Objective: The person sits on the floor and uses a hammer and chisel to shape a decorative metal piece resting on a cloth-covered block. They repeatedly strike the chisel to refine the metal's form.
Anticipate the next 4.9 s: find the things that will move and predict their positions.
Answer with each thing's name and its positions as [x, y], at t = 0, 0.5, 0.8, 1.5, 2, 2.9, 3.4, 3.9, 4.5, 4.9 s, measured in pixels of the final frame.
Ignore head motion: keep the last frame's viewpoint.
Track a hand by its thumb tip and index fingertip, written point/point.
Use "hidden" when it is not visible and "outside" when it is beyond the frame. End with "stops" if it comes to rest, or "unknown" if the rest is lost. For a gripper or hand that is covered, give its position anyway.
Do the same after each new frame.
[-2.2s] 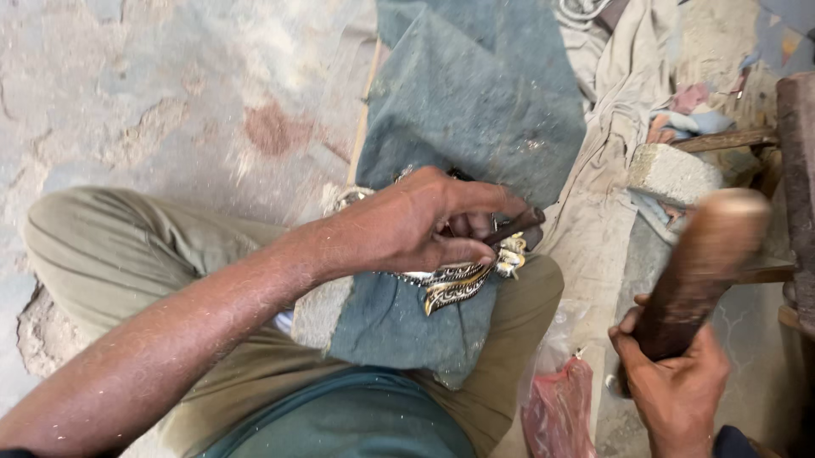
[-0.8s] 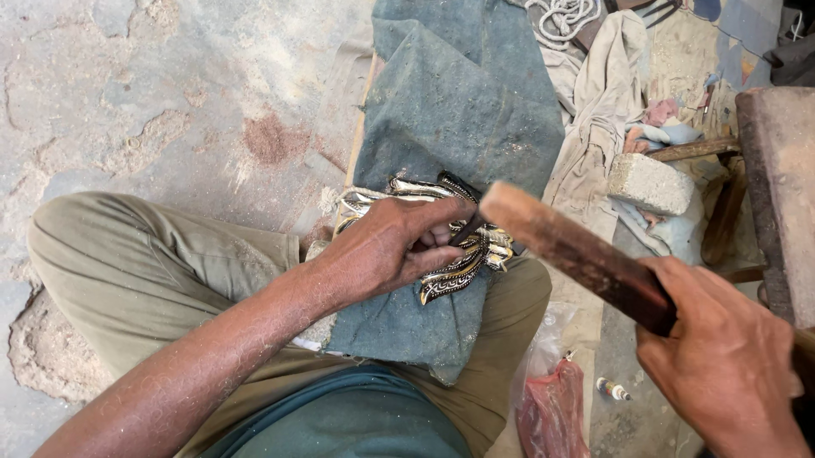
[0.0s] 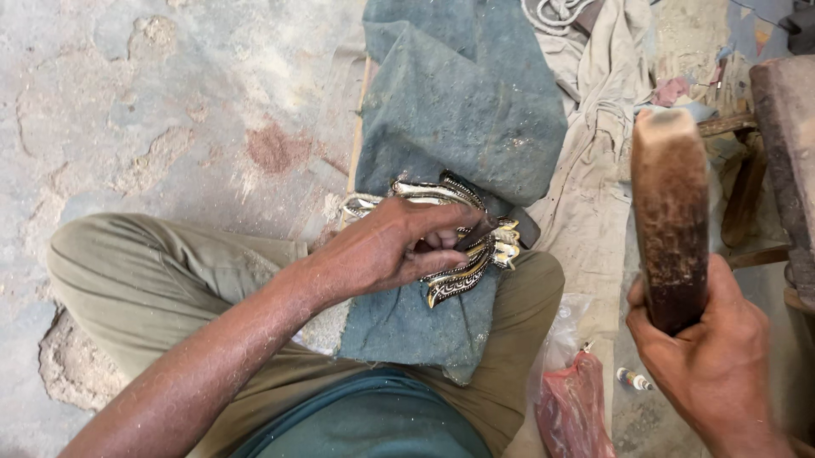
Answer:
wooden mallet stick: [672, 248] [643, 273] [607, 280] [628, 283] [712, 265] [719, 288] [605, 265] [694, 263] [626, 289] [660, 287]
dark metal chisel: [474, 235] [480, 235] [479, 235] [479, 245] [481, 246] [490, 238] [486, 236] [469, 219] [479, 236] [488, 239]
left hand: [463, 266]/[482, 213] [464, 267]/[490, 221] [464, 265]/[493, 219] [463, 269]/[498, 229] [461, 273]/[498, 236] [468, 271]/[506, 223] [469, 269]/[505, 223] [461, 257]/[461, 217] [471, 261]/[492, 216] [469, 268]/[501, 221]
right hand: [635, 300]/[657, 276] [631, 322]/[648, 277] [631, 324]/[648, 282] [624, 325]/[651, 281] [639, 307]/[672, 277] [641, 311]/[673, 279] [626, 332]/[626, 294] [647, 321]/[663, 298] [666, 332]/[667, 289] [649, 327]/[672, 290]

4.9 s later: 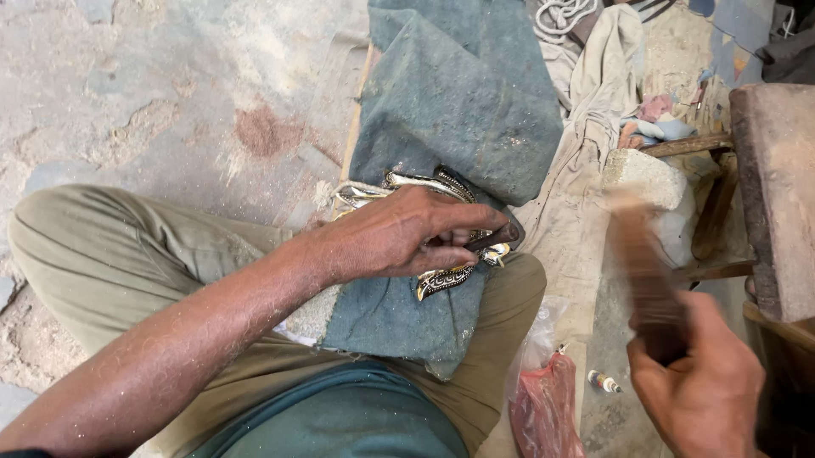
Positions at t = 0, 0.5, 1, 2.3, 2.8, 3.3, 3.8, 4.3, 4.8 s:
wooden mallet stick: [652, 293] [618, 299] [664, 297] [564, 321] [447, 401] hidden hidden hidden hidden
dark metal chisel: [490, 239] [492, 246] [488, 253] [393, 175] [321, 215] [356, 278] [353, 281] [344, 283] [305, 223]
ornate brass leaf-shaped piece: [436, 261] [436, 261] [436, 261] [436, 261] [426, 241] [450, 250] [453, 250] [438, 244] [477, 255]
knotted white holding cord: hidden hidden hidden [443, 220] [443, 220] [470, 228] [486, 229] [520, 243] [520, 243]
left hand: [471, 268]/[503, 222] [473, 272]/[509, 229] [472, 278]/[512, 232] [402, 216]/[385, 207] [351, 226]/[345, 203] [391, 288]/[369, 270] [387, 293]/[368, 268] [374, 294]/[360, 264] [298, 247]/[308, 221]
right hand: [637, 331]/[660, 297] [634, 336]/[647, 303] [621, 326]/[649, 297] [535, 349]/[563, 324] [501, 274]/[526, 241] [504, 238]/[504, 223] [515, 237]/[523, 233] [494, 274]/[511, 251] [454, 262]/[455, 247]

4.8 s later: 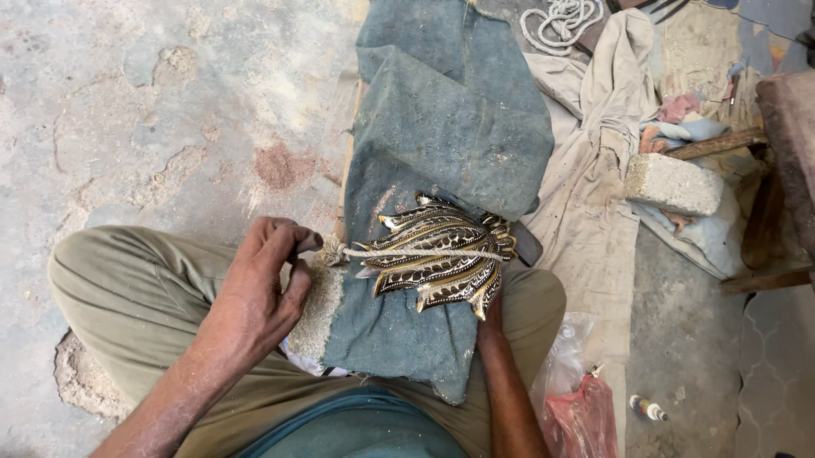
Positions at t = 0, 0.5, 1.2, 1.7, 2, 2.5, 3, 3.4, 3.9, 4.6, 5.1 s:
wooden mallet stick: hidden [509, 324] [636, 297] [630, 281] [689, 292] [635, 308] [637, 323] [630, 336] [616, 349] [634, 344] [685, 350]
dark metal chisel: [307, 242] [412, 222] [461, 238] [457, 243] [475, 245] [481, 245] [508, 269] [518, 278] [519, 280] [519, 285] [519, 292]
left hand: [301, 265]/[309, 240] [420, 263]/[408, 249] [452, 274]/[471, 225] [451, 274]/[465, 227] [464, 278]/[484, 237] [474, 274]/[494, 228] [487, 296]/[516, 260] [492, 303]/[528, 265] [488, 303]/[528, 268] [492, 309]/[537, 274] [490, 310]/[537, 278]
right hand: [470, 275]/[470, 259] [507, 308]/[548, 291] [541, 308]/[581, 277] [589, 299]/[604, 264] [602, 370]/[655, 282] [569, 360]/[591, 327] [609, 371]/[621, 343] [609, 381]/[621, 345] [609, 383]/[624, 356] [605, 378]/[622, 350] [611, 380]/[631, 358]

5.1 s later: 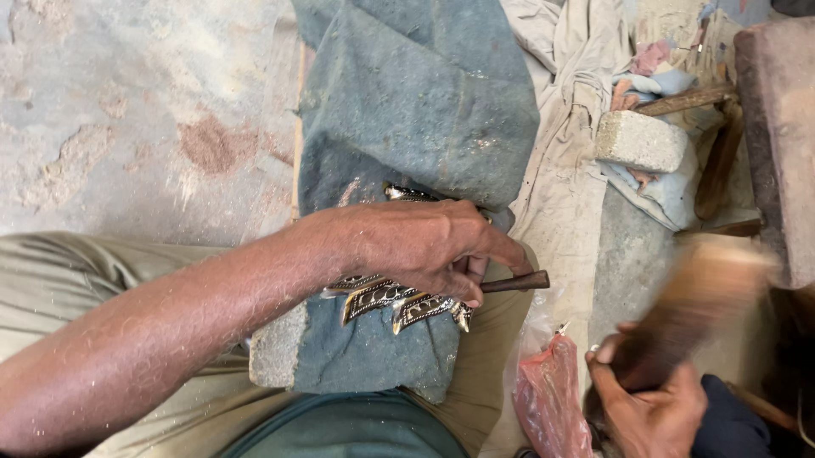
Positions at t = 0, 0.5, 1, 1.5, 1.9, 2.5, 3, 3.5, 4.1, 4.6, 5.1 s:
wooden mallet stick: [675, 324] [688, 342] [644, 336] [692, 368] [686, 310] [621, 295] [648, 342] [563, 352] [599, 377] [589, 380] [601, 394]
dark metal chisel: [512, 284] [513, 286] [510, 287] [517, 266] [506, 255] [501, 229] [483, 280] [484, 293] [490, 299] [488, 302] [487, 307]
left hand: [479, 304]/[532, 266] [476, 310]/[528, 278] [474, 308]/[524, 274] [481, 294]/[530, 252] [479, 288]/[518, 236] [473, 263]/[500, 214] [466, 310]/[511, 267] [448, 314]/[499, 278] [443, 318]/[498, 293] [441, 318]/[505, 293] [443, 323]/[506, 304]
right hand: [598, 356]/[621, 336] [595, 362]/[615, 340] [590, 365]/[609, 336] [610, 358]/[650, 354] [599, 326]/[626, 293] [558, 328]/[580, 302] [554, 385]/[589, 338] [520, 398]/[545, 362] [541, 408]/[560, 388] [557, 416]/[574, 398] [569, 423]/[583, 409]

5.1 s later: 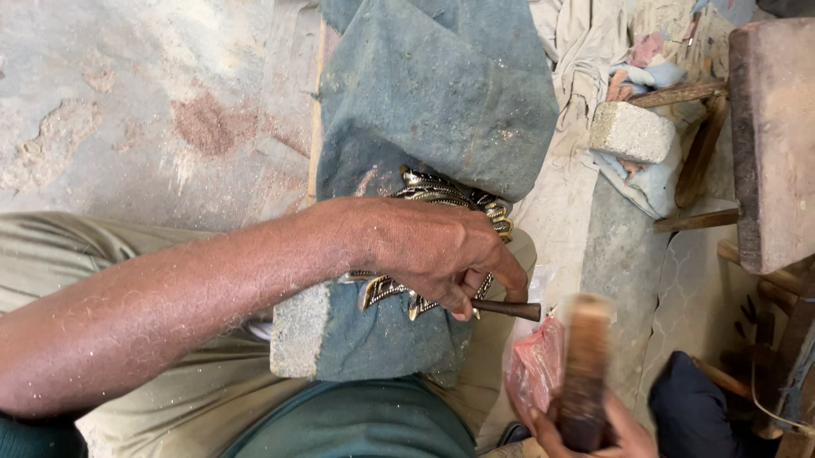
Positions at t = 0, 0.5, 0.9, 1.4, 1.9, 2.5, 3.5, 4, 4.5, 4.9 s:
wooden mallet stick: [585, 382] [682, 411] [569, 387] [699, 426] [680, 453] [560, 393] [633, 339] [569, 321] [535, 320] [549, 314]
dark metal chisel: [504, 308] [506, 310] [503, 309] [509, 308] [507, 316] [502, 317] [501, 280] [497, 281] [492, 294] [504, 272]
left hand: [461, 324]/[523, 305] [458, 325]/[521, 309] [459, 326]/[527, 308] [467, 323]/[532, 310] [461, 329]/[530, 314] [455, 326]/[524, 315] [473, 309]/[516, 269] [462, 306]/[508, 271] [467, 311]/[515, 281] [478, 301]/[520, 263]
right hand: [555, 409]/[567, 395] [565, 417]/[567, 402] [563, 418]/[560, 399] [569, 408]/[598, 393] [626, 437]/[623, 410] [556, 411]/[563, 410] [536, 365]/[568, 337] [524, 347]/[542, 336] [514, 342]/[536, 325] [501, 334]/[521, 317]

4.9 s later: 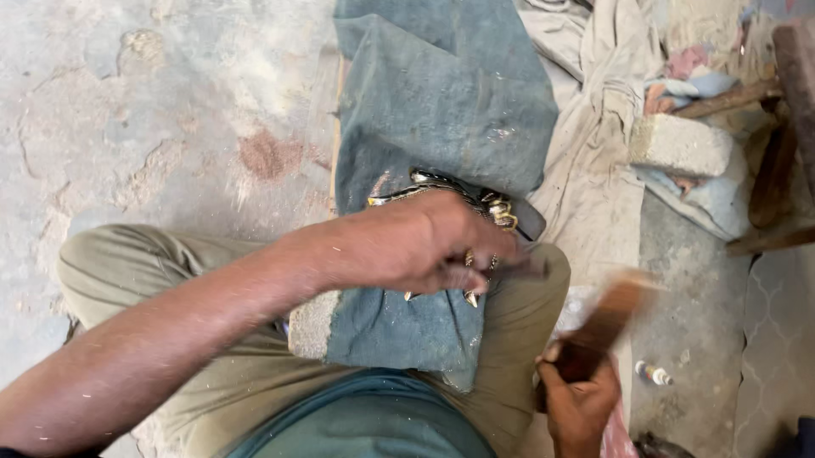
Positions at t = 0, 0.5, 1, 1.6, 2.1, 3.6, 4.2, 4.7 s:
wooden mallet stick: [596, 337] [609, 337] [604, 328] [625, 340] [639, 338] [560, 314] [698, 351] [701, 308]
dark metal chisel: [516, 267] [498, 245] [444, 212] [461, 253] [453, 221] [447, 196] [466, 212] [478, 237]
left hand: [489, 294]/[532, 260] [472, 275]/[501, 234] [436, 256]/[449, 206] [441, 283]/[468, 239] [445, 261]/[464, 209] [440, 238]/[450, 197] [452, 246]/[463, 206] [461, 260]/[497, 223]
right hand: [543, 357]/[564, 339] [549, 350]/[580, 323] [532, 373]/[563, 338] [551, 361]/[586, 328] [556, 359]/[595, 326] [522, 316]/[557, 290] [601, 363]/[644, 316] [591, 365]/[626, 330]

